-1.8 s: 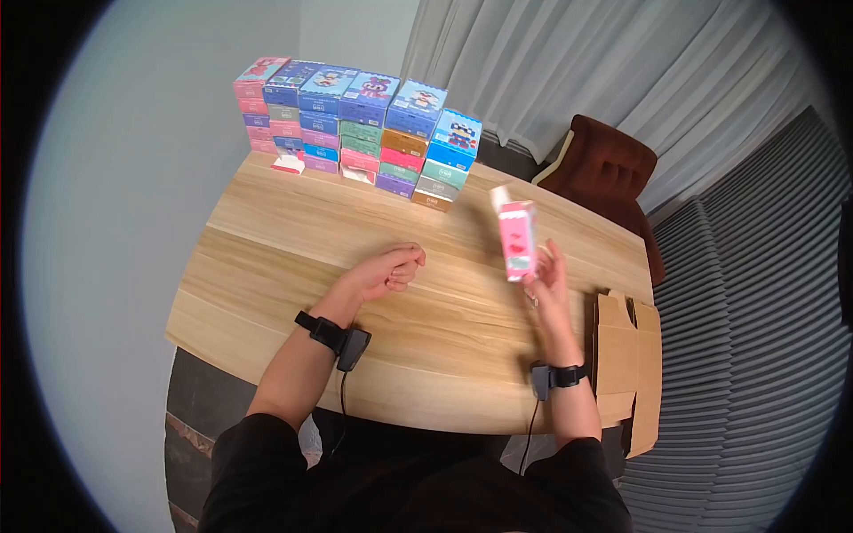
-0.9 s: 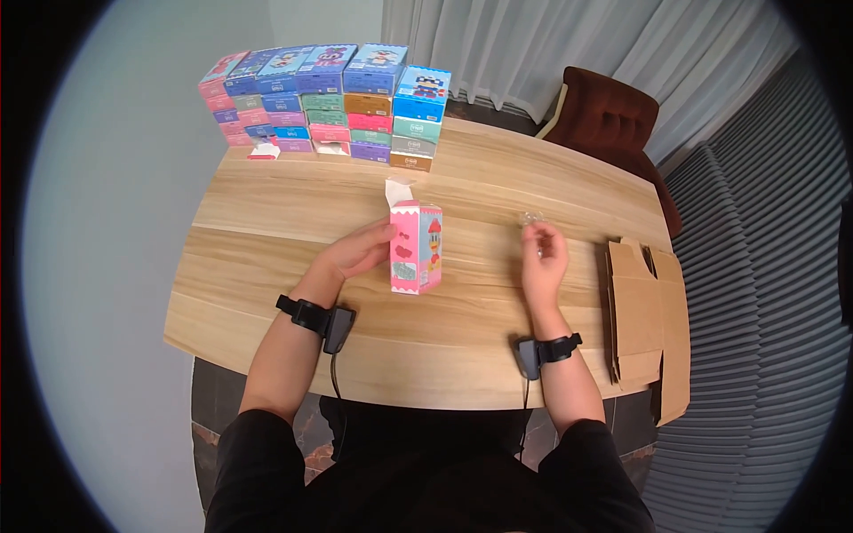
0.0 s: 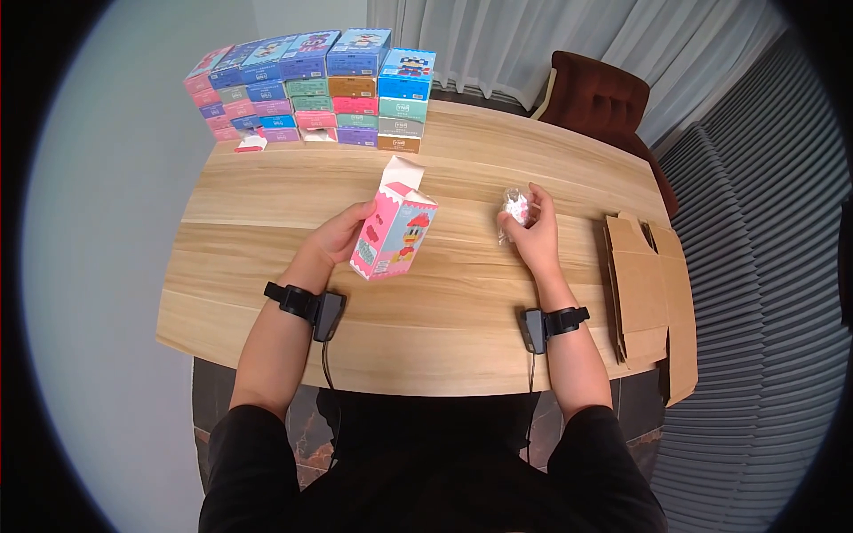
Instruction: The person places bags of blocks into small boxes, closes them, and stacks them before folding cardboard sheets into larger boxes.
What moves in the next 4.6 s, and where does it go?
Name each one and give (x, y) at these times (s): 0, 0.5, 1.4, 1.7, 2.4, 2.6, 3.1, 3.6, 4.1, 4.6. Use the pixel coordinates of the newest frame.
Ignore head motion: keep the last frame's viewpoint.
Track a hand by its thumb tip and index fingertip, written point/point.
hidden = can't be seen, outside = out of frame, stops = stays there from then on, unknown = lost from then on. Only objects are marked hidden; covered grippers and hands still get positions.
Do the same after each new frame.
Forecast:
clear bag of blocks: (516, 212) (496, 223) (452, 190) (449, 190) hidden hidden hidden hidden hidden hidden
left hand: (369, 199)/(401, 205) (374, 199)/(402, 208) (380, 212)/(411, 212) (379, 217)/(413, 212) (366, 211)/(401, 209) (360, 206)/(394, 205) (373, 204)/(405, 213) stops
right hand: (502, 218)/(529, 189) (500, 210)/(506, 195) (447, 196)/(460, 178) (448, 187)/(456, 180) (447, 205)/(446, 184) (452, 204)/(451, 172) (424, 238)/(409, 202) (444, 197)/(436, 193) (427, 219)/(422, 207) (434, 215)/(422, 202)

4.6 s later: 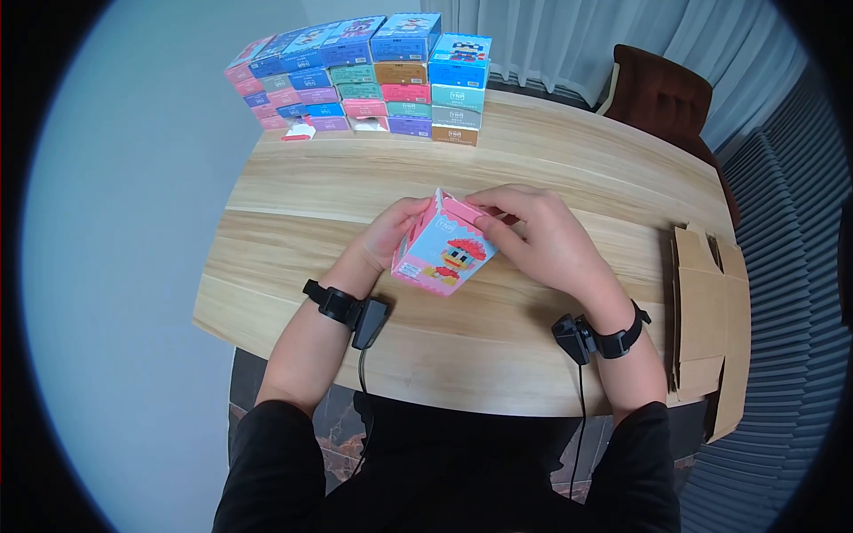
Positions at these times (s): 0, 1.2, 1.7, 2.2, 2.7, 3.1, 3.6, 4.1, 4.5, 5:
small pink duck-print box: (443, 245) (441, 242) (442, 232) (428, 204) (436, 202) (496, 57) (479, 39) (464, 36) stops
left hand: (420, 197)/(454, 208) (421, 196)/(456, 204) (417, 185)/(453, 194) (397, 165)/(456, 168) (404, 163)/(459, 170) (418, 172)/(425, 195) (420, 174)/(419, 200) stops
right hand: (489, 219)/(475, 203) (491, 231)/(462, 202) (493, 234)/(480, 201) (485, 230)/(498, 208) (450, 240)/(463, 228) (523, 72)/(532, 79) (497, 32)/(502, 46) (483, 30)/(493, 47) (499, 29)/(501, 46) (535, 106)/(522, 112)

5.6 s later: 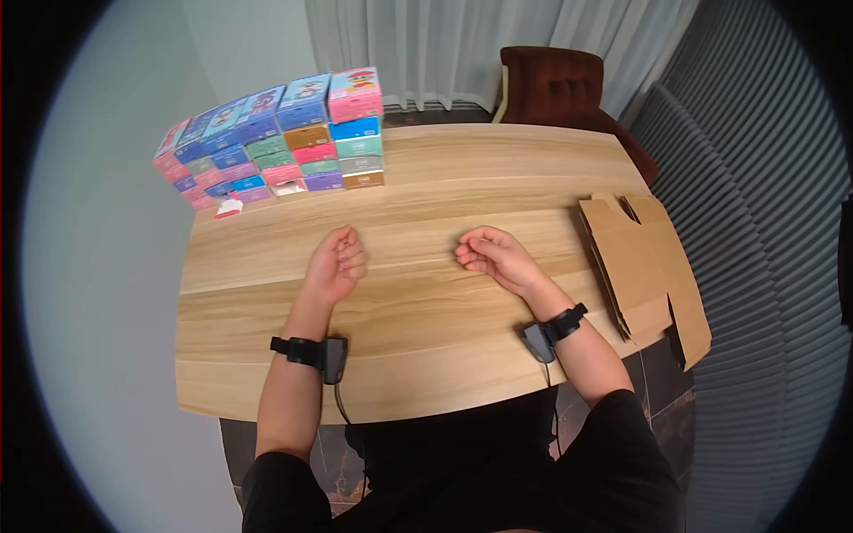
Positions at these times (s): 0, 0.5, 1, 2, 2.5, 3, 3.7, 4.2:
brown folding cardboard box: (636, 266) (636, 266) (636, 266) (645, 272) (657, 266) (583, 295) (495, 274) (486, 254)
left hand: (347, 227)/(346, 242) (348, 226)/(348, 241) (348, 227)/(348, 241) (348, 227)/(348, 242) (353, 230)/(355, 243) (358, 234)/(371, 237) (374, 252)/(397, 243) (358, 237)/(385, 233)
right hand: (474, 238)/(463, 241) (486, 254)/(478, 250) (626, 348)/(617, 341) (655, 319)/(645, 317) (678, 321)/(675, 311) (671, 344)/(657, 321) (565, 203)/(547, 197) (562, 196)/(536, 189)

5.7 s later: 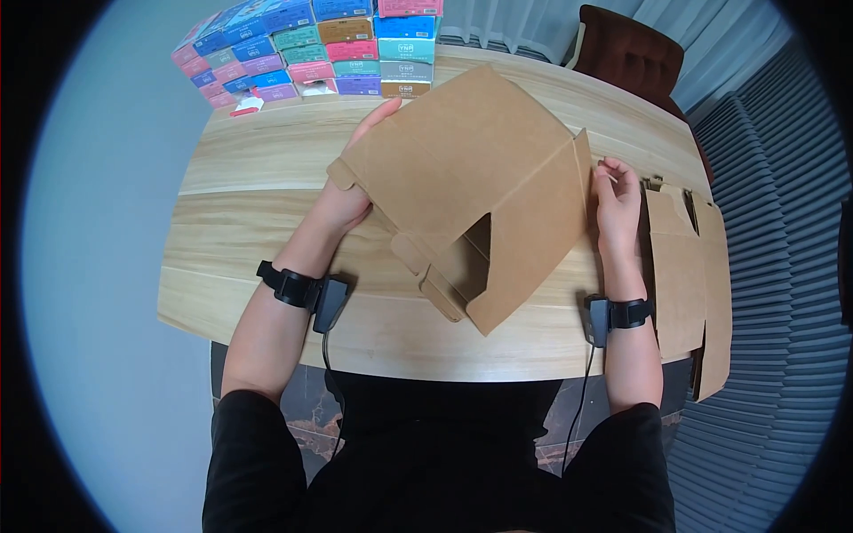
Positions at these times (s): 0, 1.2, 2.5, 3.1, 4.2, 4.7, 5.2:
brown folding cardboard box: (469, 193) (525, 209) (528, 209) (529, 208) (537, 202) (526, 184) (526, 186)
left hand: (400, 146)/(398, 105) (430, 204)/(473, 175) (461, 231)/(462, 148) (454, 236)/(447, 161) (420, 211)/(471, 197) (411, 199)/(457, 178) (418, 196)/(460, 178)
right hand: (601, 169)/(604, 161) (653, 179)/(643, 141) (642, 176)/(647, 149) (642, 174)/(648, 154) (649, 174)/(649, 155) (605, 198)/(622, 143) (582, 237)/(604, 151)

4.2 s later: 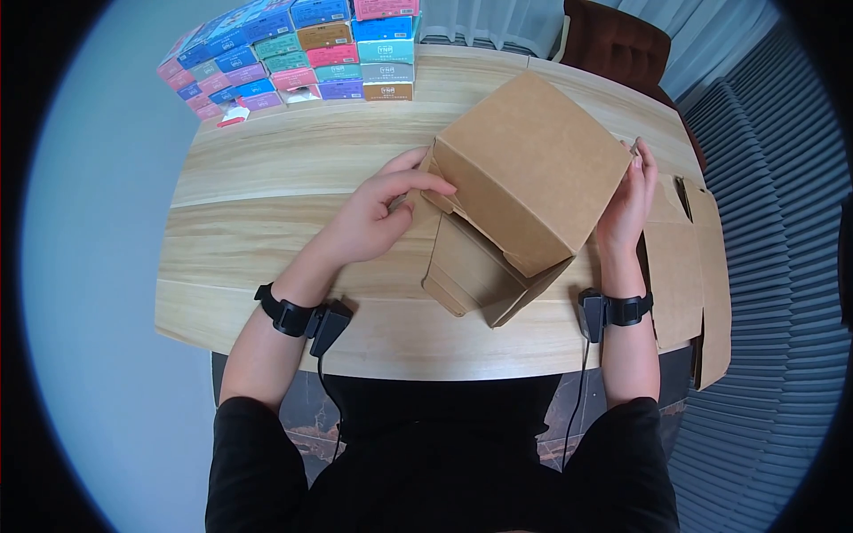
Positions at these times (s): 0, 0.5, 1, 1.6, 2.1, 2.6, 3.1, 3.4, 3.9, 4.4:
brown folding cardboard box: (520, 195) (507, 176) (505, 178) (505, 175) (507, 172) (522, 179) (449, 191) (423, 175) (437, 174) (485, 181)
left hand: (402, 210)/(451, 193) (393, 199)/(437, 174) (400, 195)/(439, 175) (414, 202)/(425, 149) (402, 191)/(426, 127) (397, 113)/(443, 65) (310, 111)/(366, 71) (247, 125)/(305, 73) (283, 156)/(327, 138) (390, 195)/(394, 184)
right hand: (635, 160)/(635, 141) (588, 185)/(603, 129) (564, 226)/(584, 138) (596, 194)/(589, 139) (593, 191)/(601, 134) (616, 185)/(606, 163) (593, 254)/(566, 241) (551, 216)/(577, 183) (569, 179)/(581, 154) (624, 183)/(576, 160)

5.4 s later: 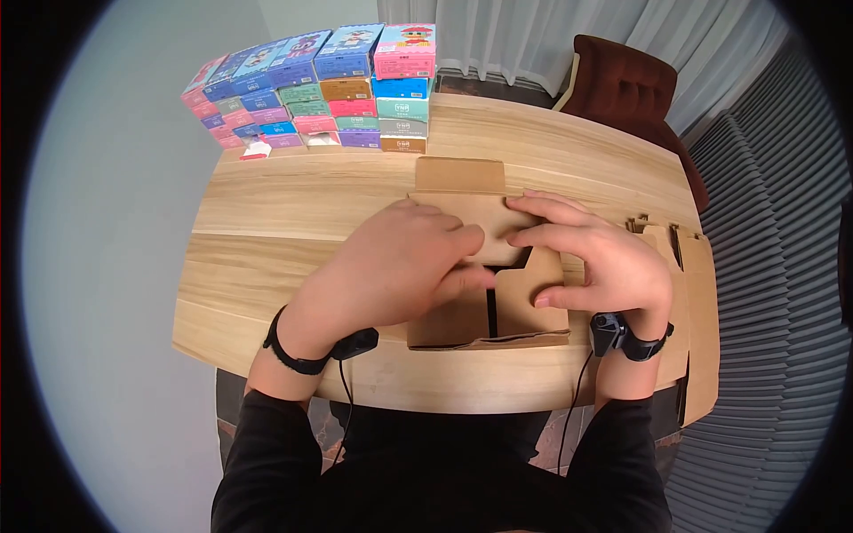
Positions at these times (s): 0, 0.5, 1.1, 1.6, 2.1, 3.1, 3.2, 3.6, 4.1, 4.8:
brown folding cardboard box: (488, 269) (490, 268) (488, 270) (489, 274) (489, 273) (491, 277) (490, 277) (488, 276) (487, 278) (551, 267)
left hand: (477, 276)/(453, 259) (484, 342)/(497, 277) (477, 352)/(499, 277) (486, 364)/(494, 287) (485, 365)/(495, 295) (441, 378)/(468, 331) (440, 370)/(465, 324) (436, 311)/(438, 251) (433, 232)/(416, 199) (499, 288)/(483, 252)
right hand: (543, 299)/(521, 242) (543, 290)/(522, 228) (548, 244)/(535, 212) (544, 249)/(534, 210) (542, 251)/(532, 209) (557, 237)/(553, 212) (557, 237)/(554, 212) (562, 224)/(564, 202) (555, 270)/(571, 226) (558, 343)/(608, 290)

